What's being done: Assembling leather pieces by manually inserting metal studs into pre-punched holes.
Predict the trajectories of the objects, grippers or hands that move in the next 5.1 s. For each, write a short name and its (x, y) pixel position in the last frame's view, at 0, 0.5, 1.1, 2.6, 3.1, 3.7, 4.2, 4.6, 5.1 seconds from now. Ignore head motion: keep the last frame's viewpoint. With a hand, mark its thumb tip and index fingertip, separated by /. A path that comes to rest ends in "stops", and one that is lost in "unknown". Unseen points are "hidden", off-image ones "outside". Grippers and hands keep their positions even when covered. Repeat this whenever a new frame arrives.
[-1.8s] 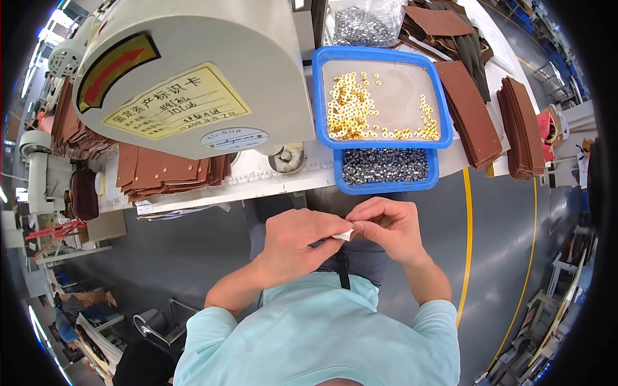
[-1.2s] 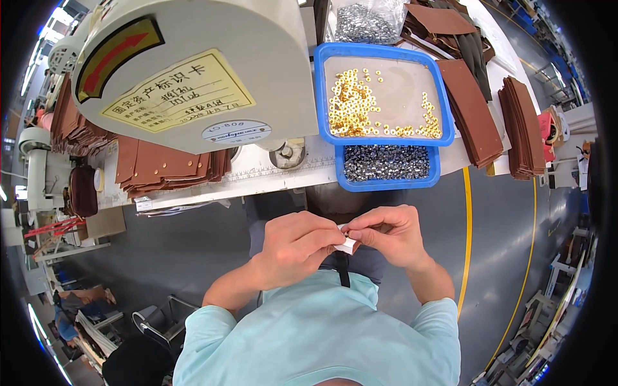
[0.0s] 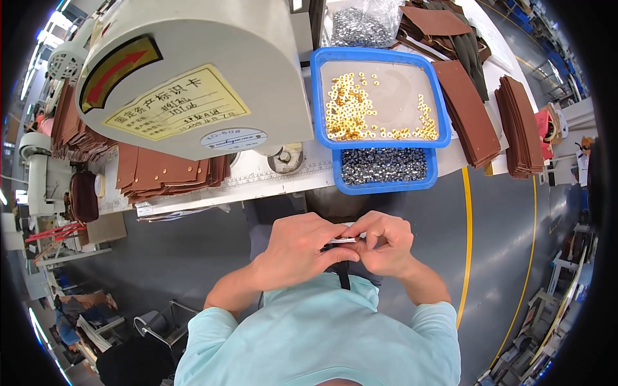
brown leather piece with white backing: (346, 240) (334, 217) (332, 225) (165, 169) stops
brown leather piece with white backing: (468, 110) (468, 110) (468, 110) (468, 110) (468, 110) (462, 105) (456, 178) (366, 187) (334, 231)
left hand: (353, 257)/(349, 231) (319, 228)/(317, 213) (318, 242)/(313, 227) (142, 134)/(144, 122) (191, 158)/(186, 149) (312, 231)/(311, 217) (371, 228)/(371, 185) (343, 197)/(348, 179) (313, 201)/(322, 200)
right hand: (345, 239)/(368, 244) (357, 216)/(360, 193) (356, 237)/(359, 230) (211, 196)/(212, 193) (278, 228)/(273, 214) (457, 142)/(472, 121) (444, 201)/(452, 181) (392, 202)/(395, 197) (378, 113)/(380, 111)

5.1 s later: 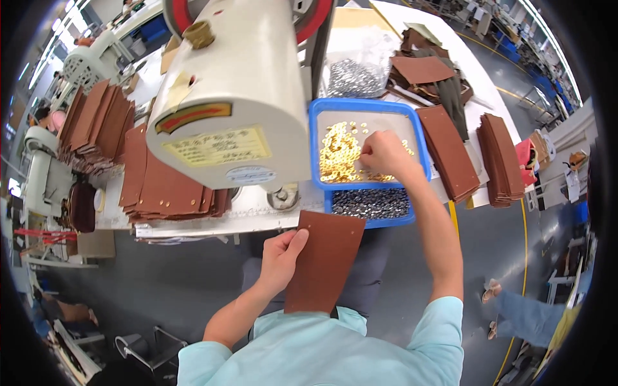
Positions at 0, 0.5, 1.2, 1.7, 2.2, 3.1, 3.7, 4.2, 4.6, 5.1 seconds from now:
brown leather piece with white backing: (323, 262) (312, 273) (337, 258) (328, 257) (313, 250) (337, 273) (336, 269) (326, 249) (317, 254) (323, 268)
gold metal stud: (362, 157) (326, 237) (330, 253) (332, 264) hidden hidden hidden hidden hidden (301, 276)
left hand: (305, 236)/(313, 236) (322, 240)/(325, 223) (330, 256)/(334, 247) (324, 269)/(327, 266) (330, 280)/(331, 276) (329, 277)/(330, 272) (339, 281)/(339, 256) (317, 258)/(332, 236) (304, 250)/(307, 226) (318, 250)/(327, 244)
right hand: (365, 159)/(367, 157) (332, 240)/(331, 234) (357, 220)/(357, 214) (361, 206)/(360, 203) (341, 278)/(339, 276) (334, 286)/(335, 270) (338, 271)/(338, 266) (362, 174)/(361, 167) (365, 170)/(361, 167) (334, 248)/(333, 242)

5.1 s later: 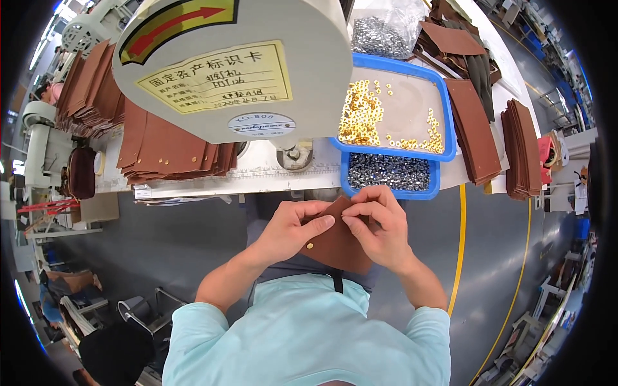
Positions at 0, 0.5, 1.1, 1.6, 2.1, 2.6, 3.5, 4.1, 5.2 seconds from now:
brown leather piece with white backing: (337, 241) (336, 212) (341, 222) (332, 232) (331, 221) (335, 226) (331, 242) (342, 253) (330, 218)
left hand: (332, 218)/(342, 212) (332, 234)/(337, 225) (328, 243)/(332, 242) (329, 253)/(334, 249) (330, 252)/(328, 251) (327, 250)/(330, 247) (337, 254)/(340, 230) (331, 251)/(334, 238) (318, 216)/(319, 204)
right hand: (349, 217)/(349, 211) (375, 181)/(372, 170) (365, 209)/(364, 202) (346, 249)/(341, 244) (342, 247)/(338, 245) (339, 253)/(338, 241) (336, 249)/(340, 236) (354, 231)/(355, 213) (399, 172)/(396, 168)

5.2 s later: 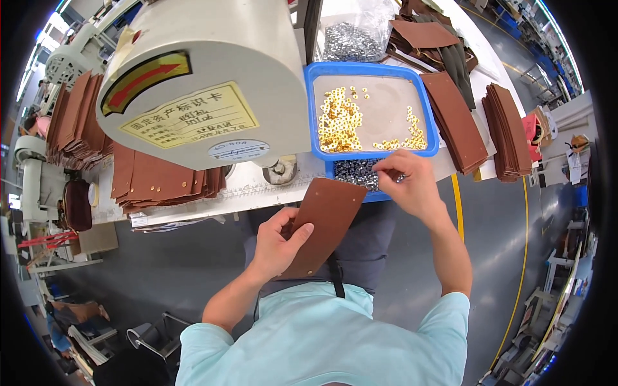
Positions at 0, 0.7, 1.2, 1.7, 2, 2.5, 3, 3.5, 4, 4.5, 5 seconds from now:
brown leather piece with white backing: (322, 227) (328, 243) (334, 240) (340, 241) (333, 245) (333, 249) (320, 247) (315, 253) (314, 253) (322, 256) (340, 261)
left hand: (310, 226)/(309, 215) (321, 231)/(326, 208) (326, 236)/(330, 215) (327, 242)/(331, 235) (330, 252)/(325, 252) (332, 259)/(333, 254) (328, 265)/(333, 261) (328, 265)/(331, 260) (326, 262)/(331, 255) (329, 263)/(331, 254) (333, 261)/(339, 252)
right hand: (384, 173)/(381, 170) (339, 225)/(338, 219) (338, 222)/(341, 214) (365, 184)/(366, 177) (364, 178)/(367, 177) (349, 241)/(344, 237) (344, 260)/(342, 258) (342, 258)/(343, 257) (345, 258)/(341, 253) (350, 258)/(344, 253) (352, 251)/(349, 250)

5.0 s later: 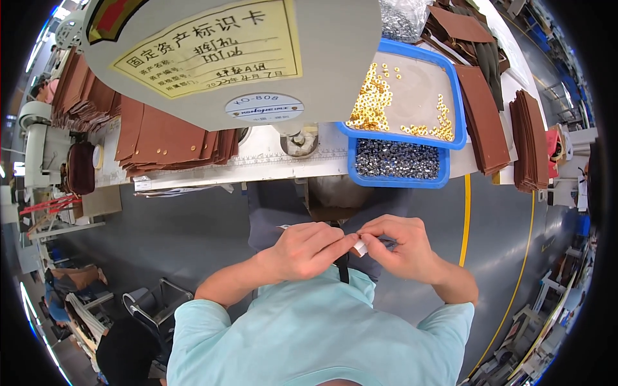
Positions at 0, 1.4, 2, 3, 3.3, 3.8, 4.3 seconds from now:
brown leather piece with white backing: (352, 246) (359, 255) (356, 253) (344, 245) (346, 227) (334, 223) (332, 212)
left hand: (344, 245)/(353, 236) (347, 255)/(343, 247) (348, 253)/(340, 250) (354, 256)/(356, 228) (333, 233)/(336, 216) (320, 220)/(321, 211) (323, 217)/(322, 188)
right hand: (366, 238)/(363, 236) (360, 260)/(355, 246) (355, 260)/(352, 244) (347, 245)/(350, 236) (417, 131)/(421, 117) (438, 106)/(435, 105) (435, 109)/(434, 105)

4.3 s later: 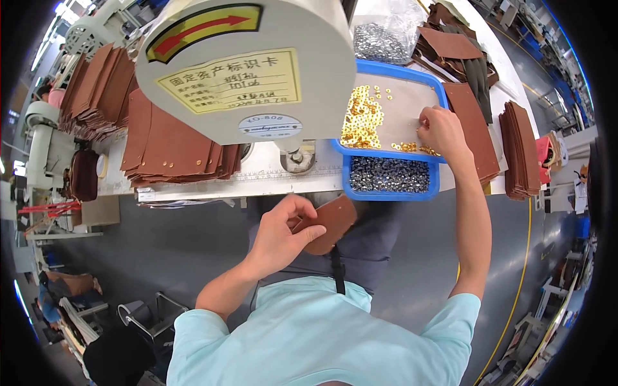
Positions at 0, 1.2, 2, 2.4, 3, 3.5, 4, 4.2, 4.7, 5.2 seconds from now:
brown leather piece with white backing: (327, 225) (332, 241) (335, 222) (337, 232) (326, 229) (327, 239) (335, 248) (333, 243) (338, 244) (336, 257)
left hand: (319, 229)/(318, 202) (335, 234)/(345, 219) (330, 250)/(337, 245) (328, 252)/(331, 250) (329, 255)/(333, 256) (330, 260)/(334, 259) (333, 267)/(339, 263) (331, 265)/(337, 261) (330, 262)/(335, 260) (344, 271)/(343, 238)
right hand: (425, 127)/(424, 123) (354, 226)/(352, 213) (374, 180)/(373, 173) (379, 174)/(380, 172) (349, 251)/(344, 248) (341, 255)/(336, 255) (347, 254)/(342, 255) (347, 254)/(343, 253) (347, 269)/(346, 256) (345, 257)/(341, 251)

